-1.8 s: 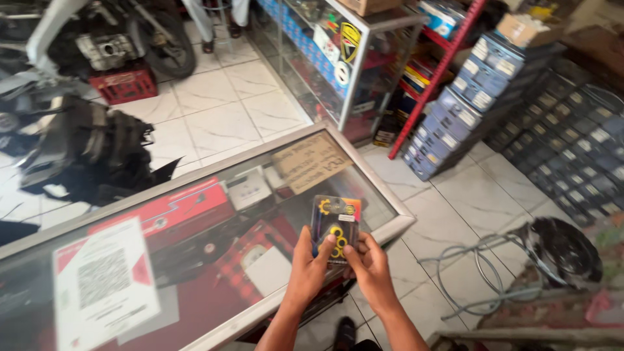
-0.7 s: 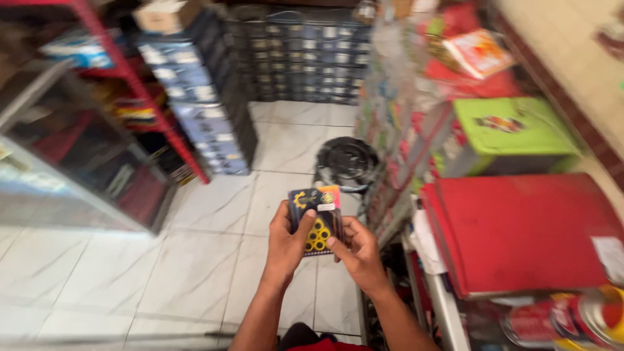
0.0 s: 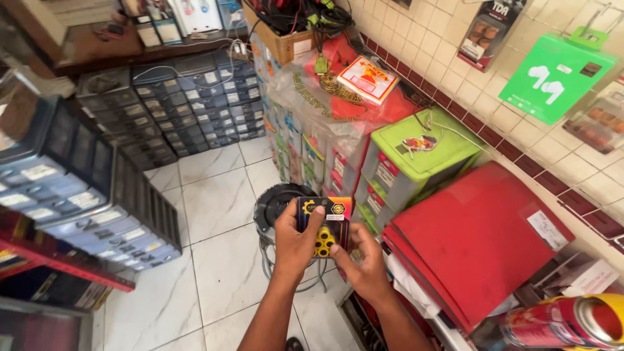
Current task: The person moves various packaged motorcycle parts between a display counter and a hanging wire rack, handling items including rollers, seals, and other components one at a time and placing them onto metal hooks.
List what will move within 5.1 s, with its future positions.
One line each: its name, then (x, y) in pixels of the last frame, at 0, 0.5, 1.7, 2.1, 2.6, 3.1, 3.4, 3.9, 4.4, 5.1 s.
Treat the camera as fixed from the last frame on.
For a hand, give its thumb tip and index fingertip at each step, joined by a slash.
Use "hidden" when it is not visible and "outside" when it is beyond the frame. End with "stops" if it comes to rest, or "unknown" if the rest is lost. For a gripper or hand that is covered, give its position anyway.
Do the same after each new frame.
blister pack of yellow rollers: (324, 227) (311, 196) (382, 20) outside outside outside outside outside outside outside
left hand: (321, 207)/(320, 208) (310, 174)/(311, 167) outside outside outside outside outside outside outside (417, 18)/outside
right hand: (332, 247)/(338, 231) (311, 206)/(331, 179) outside outside outside outside outside outside outside (417, 21)/outside

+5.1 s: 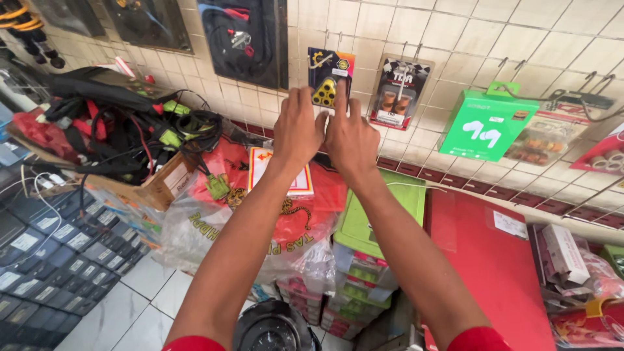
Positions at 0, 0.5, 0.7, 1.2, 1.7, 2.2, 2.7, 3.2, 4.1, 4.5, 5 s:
left hand: (326, 114)/(312, 93) (245, 210)/(234, 187) (206, 278)/(189, 261) outside outside unknown
right hand: (329, 118)/(344, 81) (257, 215)/(247, 185) (218, 279)/(197, 254) outside outside unknown

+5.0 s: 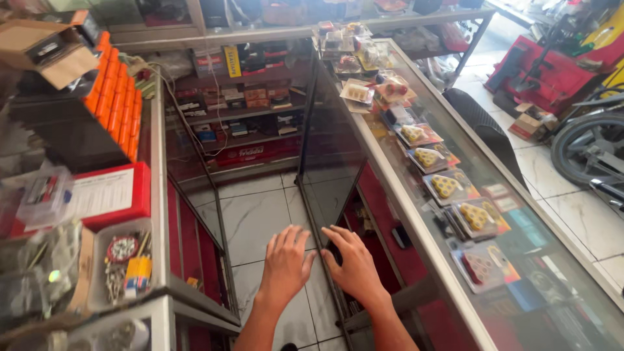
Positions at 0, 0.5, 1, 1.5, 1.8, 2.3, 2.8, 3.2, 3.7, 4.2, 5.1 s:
gray blister pack with gold hook: hidden (357, 22) (357, 22) (357, 22) (357, 22) (357, 22) (358, 24) (358, 29) (366, 17) outside (315, 107)
left hand: (313, 253)/(306, 231) (286, 165)/(281, 150) (294, 87)/(293, 74) (302, 44)/(303, 32) (299, 12)/(303, 2) outside (359, 21)/(356, 14) (362, 23)/(360, 26) (370, 9)/(372, 12) outside (329, 95)/(325, 103)
right hand: (324, 252)/(325, 228) (297, 161)/(299, 145) (300, 80)/(303, 68) (303, 47)/(308, 35) (299, 16)/(306, 4) outside (367, 22)/(379, 22) (369, 27)/(376, 30) (378, 15)/(385, 18) outside (314, 106)/(320, 108)

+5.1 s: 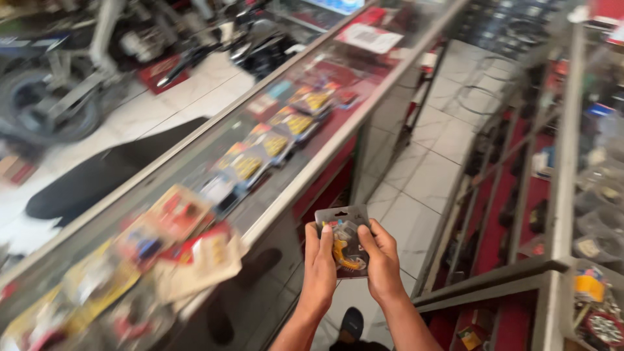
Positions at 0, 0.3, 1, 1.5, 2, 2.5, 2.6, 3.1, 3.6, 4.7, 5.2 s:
gray blister pack with gold hook: (344, 242) (413, 200) (523, 175) (551, 111) (579, 88) outside outside outside outside outside outside
left hand: (325, 228)/(334, 230) (395, 196)/(386, 190) (519, 154)/(520, 162) (542, 92)/(548, 101) (587, 60)/(587, 66) outside outside outside outside outside outside
right hand: (362, 227)/(350, 226) (439, 186)/(426, 184) (556, 181)/(544, 176) (580, 106)/(567, 102) (605, 83)/(590, 84) outside outside outside outside outside outside

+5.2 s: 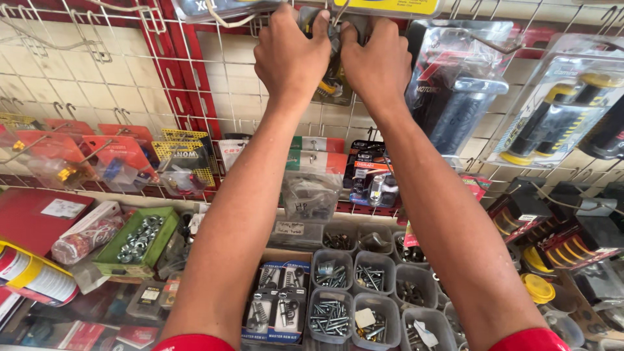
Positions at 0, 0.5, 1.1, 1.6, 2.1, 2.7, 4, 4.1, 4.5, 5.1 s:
left hand: (326, 15)/(297, 18) (326, 19)/(296, 36) (323, 44)/(303, 25) (321, 60)/(317, 11) (332, 68)/(306, 28) (330, 82)/(302, 43) outside outside outside unknown
right hand: (346, 24)/(365, 39) (335, 52)/(383, 30) (330, 83)/(370, 52) (323, 85)/(369, 27) (332, 93)/(375, 37) (329, 109)/(372, 54) outside outside outside unknown

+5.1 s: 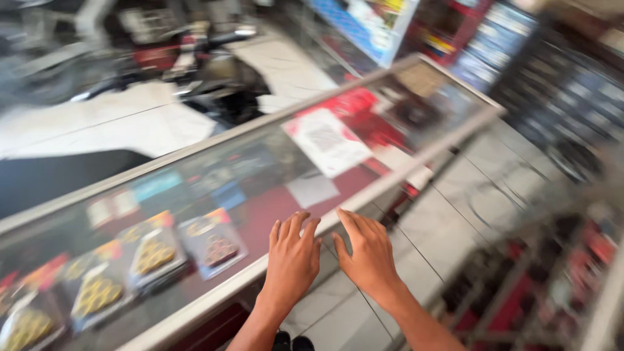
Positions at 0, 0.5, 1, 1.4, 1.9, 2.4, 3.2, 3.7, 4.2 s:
left hand: (318, 242)/(316, 219) (242, 291)/(234, 267) outside outside unknown
right hand: (335, 237)/(338, 210) (251, 281)/(243, 252) outside outside outside unknown

